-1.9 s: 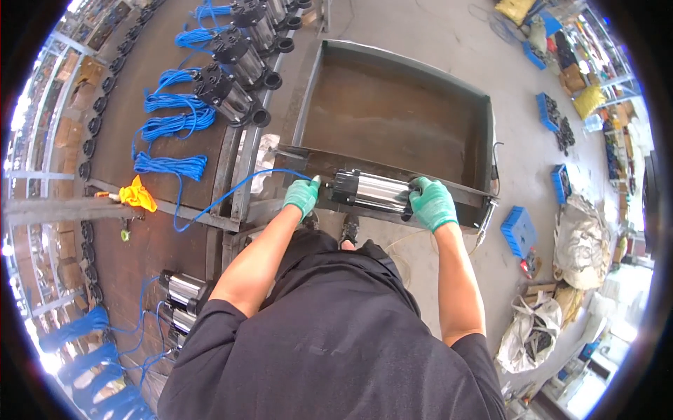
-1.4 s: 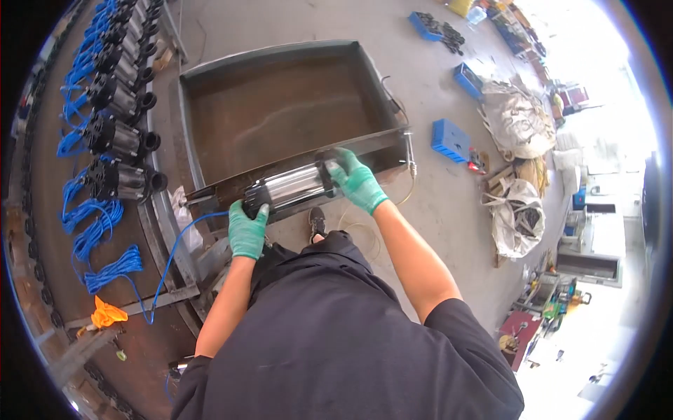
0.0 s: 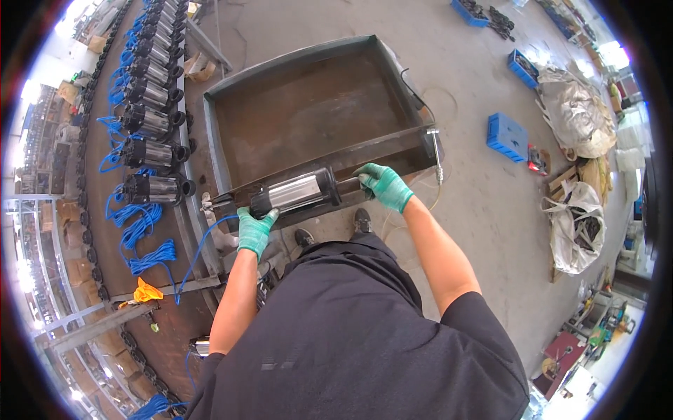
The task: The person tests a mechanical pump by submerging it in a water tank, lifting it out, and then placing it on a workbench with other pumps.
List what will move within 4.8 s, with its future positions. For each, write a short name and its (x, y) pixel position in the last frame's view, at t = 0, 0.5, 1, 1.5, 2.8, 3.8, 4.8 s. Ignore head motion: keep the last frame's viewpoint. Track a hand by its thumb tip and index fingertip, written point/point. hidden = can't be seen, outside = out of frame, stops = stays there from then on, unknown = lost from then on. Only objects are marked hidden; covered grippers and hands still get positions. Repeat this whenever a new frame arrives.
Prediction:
steel and black pump with blue cable: (294, 193) (294, 194) (294, 191) (300, 193) (306, 189) (308, 191) (292, 194)
left hand: (276, 211)/(257, 205) (277, 212)/(256, 205) (277, 209)/(257, 203) (283, 210)/(263, 205) (289, 207)/(264, 205) (290, 210)/(264, 205) (273, 213)/(255, 207)
right hand: (360, 176)/(356, 176) (359, 184)/(354, 180) (359, 164)/(352, 172) (354, 164)/(359, 172) (359, 166)/(357, 176) (362, 186)/(365, 181) (429, 149)/(444, 149)

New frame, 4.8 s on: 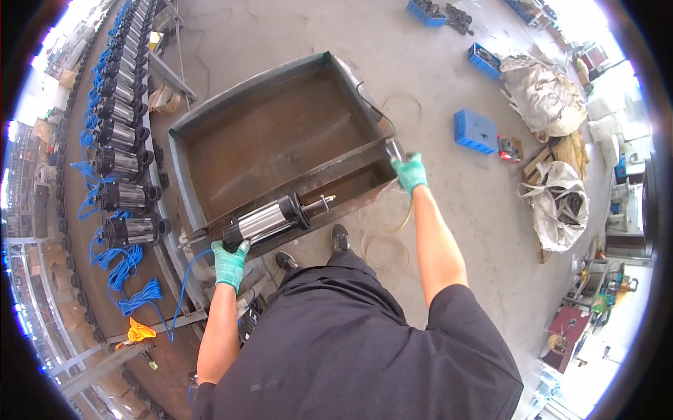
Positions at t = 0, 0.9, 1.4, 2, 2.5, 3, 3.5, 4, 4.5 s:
metal tube valve fitting: (196, 240) (196, 240) (196, 240) (196, 240) (196, 240) (199, 238) (196, 252) (213, 250) (215, 248)
metal air nozzle with hose: (396, 156) (355, 219) (353, 220) (399, 181) (408, 165) (397, 162) stops
left hand: (248, 243)/(229, 239) (248, 245)/(228, 240) (249, 244)/(227, 241) (249, 244)/(229, 240) (258, 241)/(232, 237) (187, 238)/(193, 241) (195, 252)/(197, 251) (211, 242)/(218, 248) (222, 249)/(217, 233)
right hand: (393, 158)/(409, 155) (340, 184)/(333, 193) (338, 184)/(333, 193) (388, 161)/(391, 152) (394, 139)/(405, 133) (276, 185)/(278, 181) (282, 182)/(283, 180) stops

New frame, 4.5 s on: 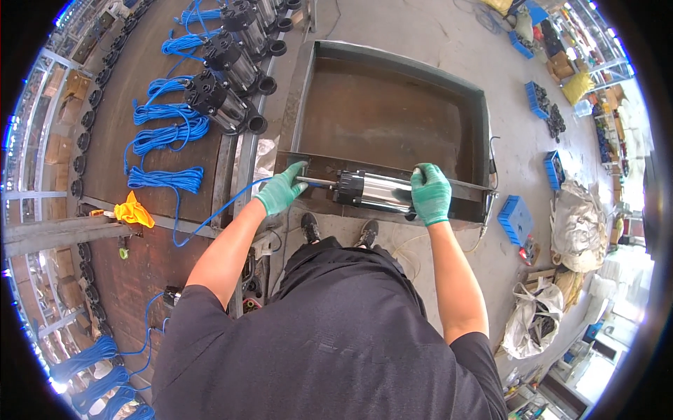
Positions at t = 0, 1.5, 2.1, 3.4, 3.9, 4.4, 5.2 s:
metal air nozzle with hose: (488, 211) (488, 211) (488, 211) (488, 211) (488, 211) (488, 211) (363, 207)
left hand: (306, 184)/(308, 166) (305, 168)/(304, 182) (303, 190)/(293, 182) (297, 179)/(290, 174) (297, 166)/(298, 175) (266, 173)/(268, 175) (371, 204)/(364, 176)

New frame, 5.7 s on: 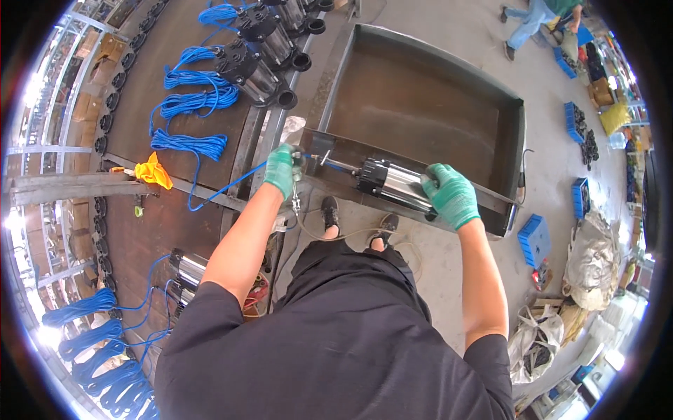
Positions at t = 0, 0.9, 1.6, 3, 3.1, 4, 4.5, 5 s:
steel and black pump with blue cable: (402, 186) (403, 187) (404, 188) (402, 185) (402, 185) (465, 146) (430, 135) (408, 127)
metal tube valve fitting: (334, 163) (334, 163) (334, 163) (334, 163) (334, 163) (398, 102) (375, 118) (365, 110)
metal air nozzle with hose: (296, 184) (300, 182) (295, 182) (518, 206) stops
left hand: (291, 145)/(299, 149) (313, 138)/(315, 153) (311, 137)/(311, 148) (277, 167)/(268, 156) (276, 167)/(267, 156) (286, 166)/(278, 165) (356, 117)/(341, 124) (345, 120)/(336, 129)
right hand: (426, 177)/(432, 171) (432, 174)/(436, 174) (433, 177)/(436, 174) (471, 200)/(478, 187) (455, 196)/(461, 179) (512, 157)/(507, 155) (454, 134)/(457, 124) (437, 131)/(441, 119)

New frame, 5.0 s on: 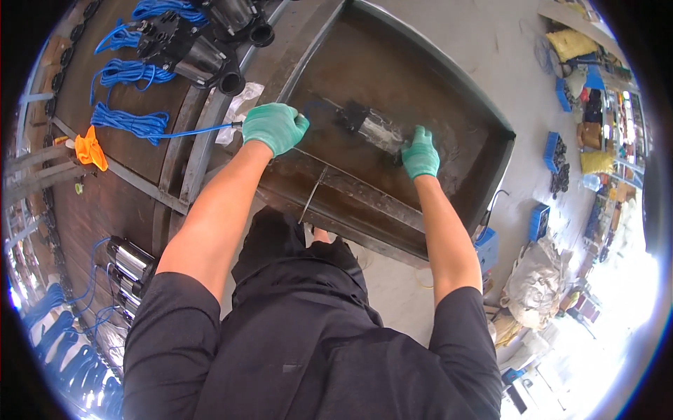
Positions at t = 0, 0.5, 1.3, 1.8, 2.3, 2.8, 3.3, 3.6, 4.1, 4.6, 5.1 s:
left hand: (302, 115)/(290, 123) (294, 114)/(282, 118) (287, 110)/(272, 116) stops
right hand: (409, 143)/(417, 129) (463, 202)/(465, 199) (460, 197)/(459, 200) (460, 196)/(457, 201) unknown

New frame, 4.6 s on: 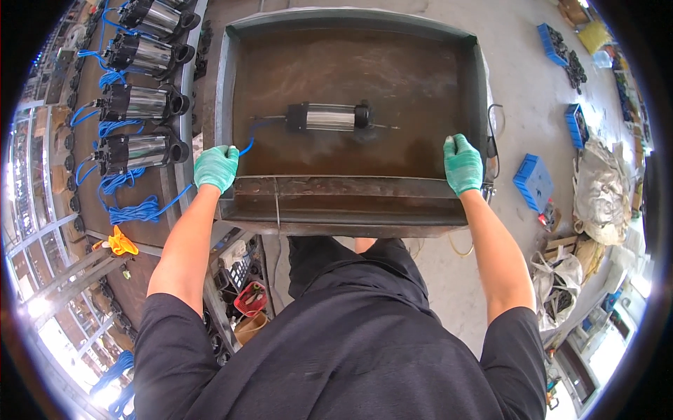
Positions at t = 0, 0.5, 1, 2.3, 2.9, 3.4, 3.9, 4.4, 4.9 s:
steel and black pump with blue cable: (329, 117) (329, 117) (329, 117) (341, 126) (334, 131) (325, 136) (323, 126) (323, 121) (327, 121)
metal tube valve fitting: (384, 126) (384, 126) (384, 126) (369, 138) (362, 148) (351, 162) (349, 148) (350, 144) (353, 143)
left hand: (233, 146)/(229, 156) (233, 146)/(229, 155) (233, 145)/(227, 146) (330, 116)/(324, 115) (321, 123)/(318, 121) (327, 130)/(318, 131) (312, 135)/(307, 136) (311, 131)/(304, 132) (313, 130)/(308, 131)
right hand: (450, 137)/(453, 144) (450, 137)/(453, 144) (450, 136)/(453, 141) (445, 134)/(445, 138) (445, 134)/(445, 138) (444, 134)/(444, 136) (439, 137)/(440, 135) (442, 137)/(444, 138) (441, 139)/(443, 140)

